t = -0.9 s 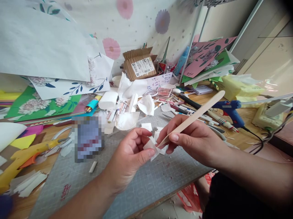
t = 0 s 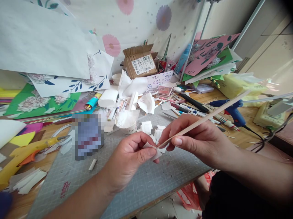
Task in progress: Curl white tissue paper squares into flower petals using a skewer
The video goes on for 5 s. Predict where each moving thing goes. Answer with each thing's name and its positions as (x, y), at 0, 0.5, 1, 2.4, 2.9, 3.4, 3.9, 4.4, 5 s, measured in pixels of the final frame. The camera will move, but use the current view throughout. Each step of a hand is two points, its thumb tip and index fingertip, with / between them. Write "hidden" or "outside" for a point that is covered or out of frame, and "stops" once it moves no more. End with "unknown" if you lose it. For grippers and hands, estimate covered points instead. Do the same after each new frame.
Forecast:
flat wooden stick: (205, 119) (207, 121) (209, 124) (220, 129) (221, 128) (220, 125) (222, 139) (208, 122) (209, 109)
small white tissue square: (153, 151) (153, 153) (154, 153) (154, 154) (154, 155) (156, 153) (156, 150) (154, 150) (155, 141)
left hand: (157, 150)/(153, 151) (159, 152)/(154, 150) (159, 152)/(155, 151) (160, 153)/(154, 151) (160, 154)/(154, 151) (152, 146)/(148, 143) (153, 148)/(150, 153) (154, 147)/(151, 153) (145, 141)/(143, 148)
right hand: (173, 142)/(173, 142) (171, 144)/(172, 141) (172, 148)/(174, 145) (174, 153)/(172, 151) (173, 151)/(173, 150) (173, 149)/(172, 148) (167, 154)/(164, 153) (167, 146)/(168, 146) (174, 128)/(174, 129)

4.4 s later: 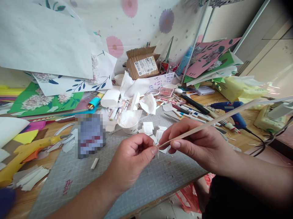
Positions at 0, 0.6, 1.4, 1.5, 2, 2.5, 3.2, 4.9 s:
flat wooden stick: (211, 123) (212, 110) (245, 108) (245, 111) (222, 123) (213, 126) (209, 117) (209, 102)
small white tissue square: (157, 149) (158, 140) (174, 133) (172, 136) (159, 144) (153, 140) (151, 138) (157, 125)
left hand: (156, 146)/(153, 152) (148, 141)/(146, 147) (125, 127)/(130, 121) (135, 138)/(141, 137) (152, 142)/(153, 148) (147, 140)/(148, 147) (146, 139)/(149, 145) (113, 116)/(114, 117)
right hand: (170, 146)/(171, 146) (177, 128)/(176, 129) (194, 126)/(190, 130) (191, 131)/(189, 134) (168, 143)/(167, 142) (165, 138)/(163, 140) (161, 135)/(159, 137) (177, 116)/(174, 120)

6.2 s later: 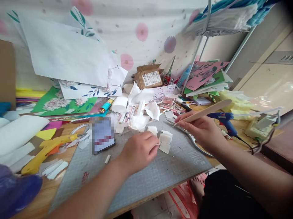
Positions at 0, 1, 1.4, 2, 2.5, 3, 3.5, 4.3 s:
flat wooden stick: (204, 113) (182, 133) (186, 124) (191, 124) (196, 124) (194, 124) (197, 125) (204, 126)
small white tissue square: hidden (163, 143) (162, 145) (155, 139) (156, 138) (158, 141) (161, 147) (160, 144)
left hand: (154, 143)/(157, 145) (156, 146)/(159, 144) (166, 148)/(163, 151) (158, 133)/(156, 143) (160, 135)/(153, 134) (161, 137)/(155, 136) (164, 143)/(158, 141) (162, 140)/(161, 145)
right hand: (177, 120)/(177, 123) (170, 144)/(168, 146) (173, 136)/(172, 138) (173, 132)/(172, 133) (173, 135)/(173, 135) (173, 134)/(172, 135) (173, 137)/(171, 138) (177, 140)/(176, 138)

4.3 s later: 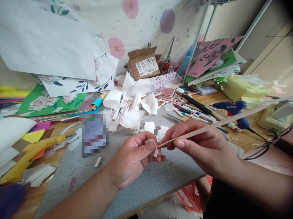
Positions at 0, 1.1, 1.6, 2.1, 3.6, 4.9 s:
flat wooden stick: (214, 125) (222, 130) (222, 133) (221, 127) (219, 116) (215, 120)
small white tissue square: (153, 148) (154, 149) (155, 150) (155, 148) (156, 138) (151, 148)
left hand: (156, 142)/(155, 148) (160, 144)/(157, 149) (161, 146)/(156, 148) (162, 145)/(153, 142) (148, 141)/(146, 146) (157, 142)/(154, 145)
right hand: (174, 145)/(173, 143) (175, 148)/(175, 145) (174, 148)/(174, 149) (175, 145)/(175, 147) (180, 129)/(177, 132) (173, 139)/(172, 139)

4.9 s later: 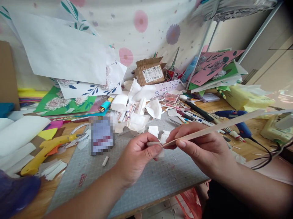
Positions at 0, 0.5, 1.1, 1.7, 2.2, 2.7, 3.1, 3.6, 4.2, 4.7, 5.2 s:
flat wooden stick: (213, 128) (217, 133) (222, 136) (223, 136) (223, 131) (222, 144) (215, 122) (143, 101) (188, 121) (192, 124) (204, 130)
small white tissue square: (157, 150) (156, 150) (157, 151) (158, 153) (161, 146) (163, 150) (161, 142) hidden hidden hidden hidden
small white tissue square: hidden hidden hidden hidden hidden hidden hidden (158, 150) (162, 147) (159, 143) (158, 148)
left hand: (162, 145)/(159, 148) (160, 144)/(158, 151) (162, 145)/(159, 152) (164, 148)/(156, 150) (153, 139)/(150, 149) (161, 147)/(159, 152) (155, 142)/(153, 147) (156, 152)/(153, 154) (159, 147)/(155, 151) (160, 142)/(159, 148) (158, 146)/(158, 148)
right hand: (177, 143)/(176, 142) (177, 147)/(177, 145) (176, 150)/(176, 148) (177, 152)/(178, 153) (178, 145)/(176, 149) (172, 150)/(170, 152) (186, 131)/(185, 133) (140, 115)/(141, 118) (171, 136)/(170, 135) (173, 136)/(172, 136) (176, 144)/(175, 145)

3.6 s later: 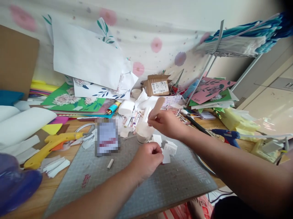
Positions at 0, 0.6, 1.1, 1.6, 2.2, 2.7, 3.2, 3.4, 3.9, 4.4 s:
flat wooden stick: (156, 110) (196, 132) (199, 136) (210, 141) (219, 143) (219, 147) (219, 149) (220, 150) stops
small white tissue square: (165, 156) (171, 153) (167, 150) (167, 154) (169, 158) stops
left hand: (163, 158)/(161, 159) (167, 153)/(164, 156) (168, 149)/(167, 154) (167, 152)/(166, 154) (171, 156)/(172, 159) (175, 155)/(173, 160) (175, 155)/(172, 159) (175, 156)/(171, 160) stops
right hand: (151, 122)/(152, 125) (180, 143)/(179, 143) (183, 143)/(181, 144) (185, 151)/(185, 152) (195, 151)/(193, 150) (194, 155)/(195, 154) (196, 157)/(194, 156) (196, 158)/(195, 156) (191, 159)/(192, 156) (192, 159)/(192, 156)

